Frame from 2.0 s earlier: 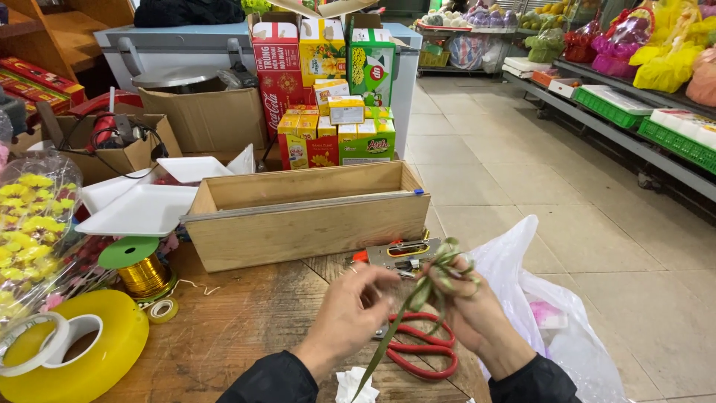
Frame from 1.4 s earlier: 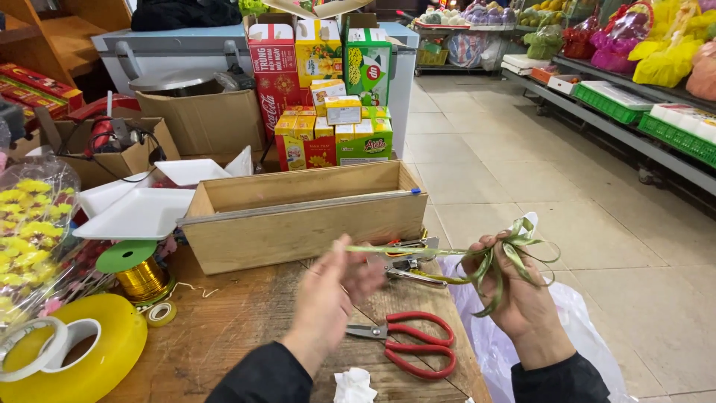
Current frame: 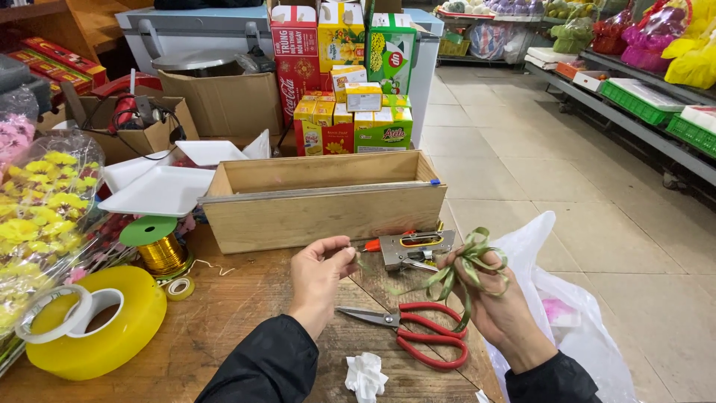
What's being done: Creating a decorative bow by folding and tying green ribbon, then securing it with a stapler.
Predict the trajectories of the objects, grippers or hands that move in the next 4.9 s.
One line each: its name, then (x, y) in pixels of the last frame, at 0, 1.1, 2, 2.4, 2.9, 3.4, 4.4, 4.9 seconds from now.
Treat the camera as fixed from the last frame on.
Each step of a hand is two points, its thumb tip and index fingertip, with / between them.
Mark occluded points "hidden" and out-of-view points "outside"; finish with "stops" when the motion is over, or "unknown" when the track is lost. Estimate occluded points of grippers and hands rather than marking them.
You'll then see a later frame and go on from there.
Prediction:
green ribbon bow: (464, 269) (431, 290) stops
left hand: (353, 250)/(350, 242) (403, 292)/(409, 254) (410, 301)/(416, 247) (406, 301)/(417, 246) (411, 300)/(418, 243) (407, 303)/(419, 246) (409, 304)/(420, 247) (407, 306)/(424, 249)
right hand: (457, 264)/(455, 257) (421, 290)/(412, 275) (419, 289)/(411, 275) (418, 287)/(405, 279) (420, 284)/(412, 273) (420, 290)/(407, 277) (418, 286)/(412, 276) (414, 290)/(414, 282)

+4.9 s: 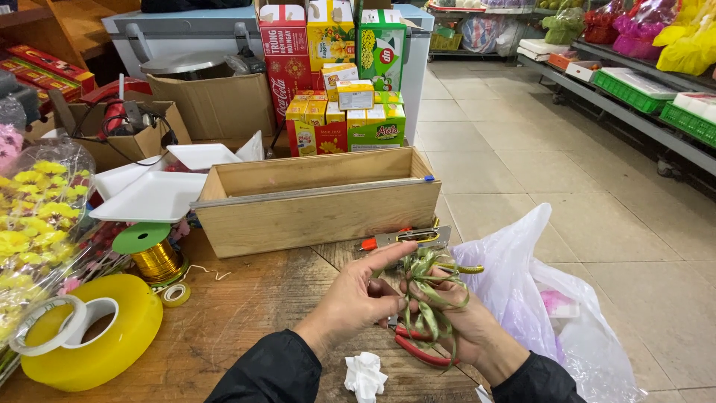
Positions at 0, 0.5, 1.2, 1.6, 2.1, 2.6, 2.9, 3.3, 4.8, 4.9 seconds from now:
green ribbon bow: (426, 289) (431, 291) (468, 273) (441, 282) (444, 282) (436, 286) (492, 252) (568, 243) (479, 273) (476, 274)
left hand: (403, 305)/(419, 246) (395, 265)/(397, 251) (407, 264)/(421, 228) (411, 301)/(421, 259) (422, 304)/(429, 254) (410, 305)/(433, 261) (440, 321)/(450, 301) (354, 198)/(388, 205) (391, 277)/(397, 267) (379, 263)/(380, 252)
right hand: (411, 287)/(410, 279) (445, 280)/(429, 279) (468, 261)/(446, 262) (426, 283)/(421, 275) (429, 279)/(415, 273) (418, 287)/(407, 269) (482, 240)/(481, 234) (564, 223)/(571, 219) (462, 263)/(466, 259) (478, 248)/(465, 265)

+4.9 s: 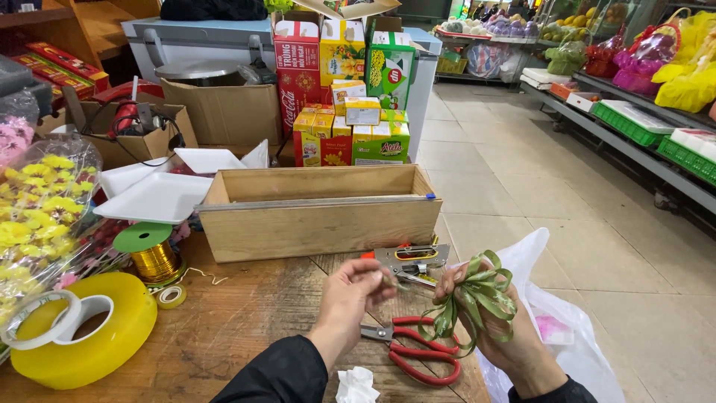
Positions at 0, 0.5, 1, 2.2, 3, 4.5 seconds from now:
green ribbon bow: (472, 293) (461, 283) (448, 297) (430, 302) (431, 306) (457, 297)
left hand: (378, 278)/(379, 266) (354, 256)/(345, 249) (397, 291)/(404, 278) (413, 318)/(421, 277) (401, 318)/(421, 282) (401, 316)/(413, 282)
right hand: (476, 268)/(463, 284) (449, 283)/(450, 272) (447, 288)/(433, 285) (420, 297)/(418, 292) (417, 307)/(411, 300) (449, 293)/(438, 280)

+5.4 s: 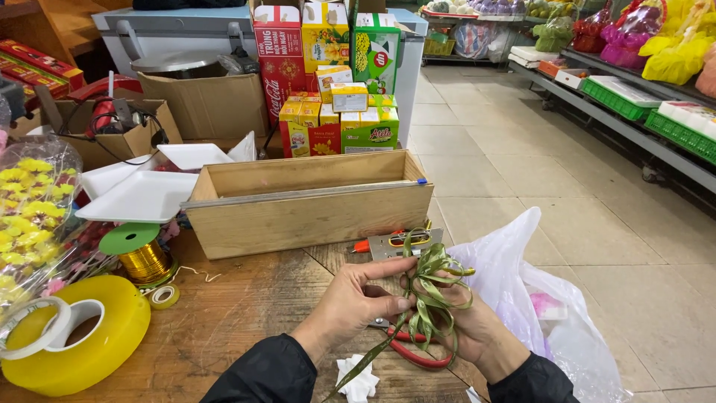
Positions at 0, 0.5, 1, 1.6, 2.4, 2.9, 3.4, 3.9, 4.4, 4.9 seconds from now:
green ribbon bow: (431, 288) (424, 289) (443, 273) (511, 251) (551, 243) (479, 243) (474, 248) (453, 270) (444, 275) (425, 283)
left hand: (409, 304)/(414, 261) (401, 306)/(414, 258) (400, 303)/(405, 271) (308, 241)/(311, 209) (253, 141)/(254, 147) (408, 292)/(408, 306) (386, 265)/(416, 273) (372, 260)/(389, 257) (379, 282)/(380, 270) (390, 294)/(397, 259)
right hand: (419, 286)/(409, 277) (411, 291)/(409, 278) (435, 268)/(429, 261) (501, 241)/(505, 236) (544, 235)/(553, 227) (472, 231)/(477, 224) (468, 240)/(470, 232) (445, 264)/(442, 256) (430, 270)/(424, 261) (423, 275)/(404, 272)

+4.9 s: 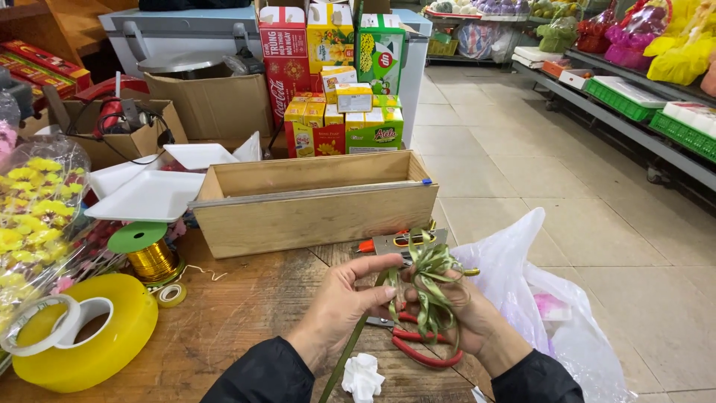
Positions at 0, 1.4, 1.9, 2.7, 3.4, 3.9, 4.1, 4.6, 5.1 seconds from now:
green ribbon bow: (431, 282) (421, 287) (410, 283) (409, 268) (344, 246) (341, 250) (369, 258) (368, 264) (311, 237)
red-handled scissors: (414, 334) (414, 334) (414, 334) (414, 334) (406, 327) (416, 336) (406, 330) (422, 293) (380, 311)
left hand: (396, 293)/(403, 259) (405, 302)/(405, 260) (407, 288)/(390, 269) (389, 282)/(392, 289) (338, 247)/(334, 250) (334, 254)/(333, 253) (359, 266)/(362, 266) (358, 267)/(361, 264) (306, 239)/(300, 241)
right hand: (429, 274)/(410, 271) (410, 284)/(404, 275) (403, 286)/(422, 275) (396, 279)/(408, 265) (411, 350)/(424, 329) (421, 385)/(407, 315) (401, 373)/(393, 307) (409, 296)/(423, 278) (386, 328)/(396, 309)

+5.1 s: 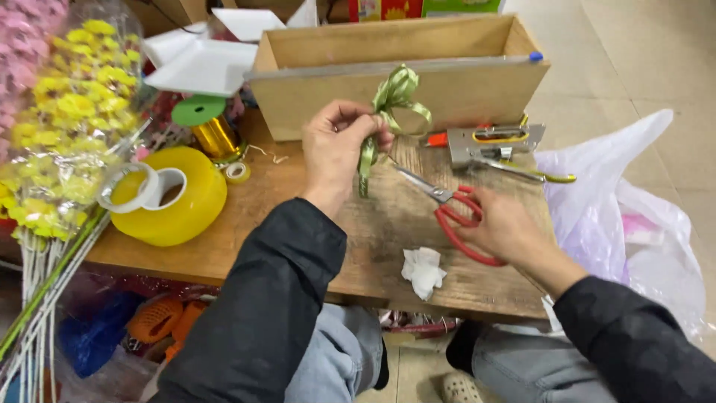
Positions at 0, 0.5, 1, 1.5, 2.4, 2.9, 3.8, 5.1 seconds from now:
green ribbon bow: (386, 115) (365, 120) (341, 130) (371, 143) (388, 128) (375, 115) (379, 119) (399, 131)
red-handled scissors: (453, 209) (460, 212) (460, 212) (460, 212) (465, 214) (527, 223) (467, 201) (467, 212)
strip of green ribbon: hidden hidden hidden (403, 284) (383, 232) (375, 224) hidden (444, 144)
left hand: (379, 117)/(373, 119) (358, 122)/(351, 123) (339, 134)/(330, 134) (366, 145)/(355, 142) (381, 125)/(379, 123) (371, 114)/(364, 110) (374, 117)/(366, 117) (401, 131)/(393, 130)
right hand: (455, 227)/(467, 210) (383, 357)/(376, 333) (374, 349)/(367, 339) (453, 261)/(431, 243) (471, 247)/(479, 197) (530, 241)/(543, 224) (461, 214)/(473, 181) (465, 156)/(461, 150)

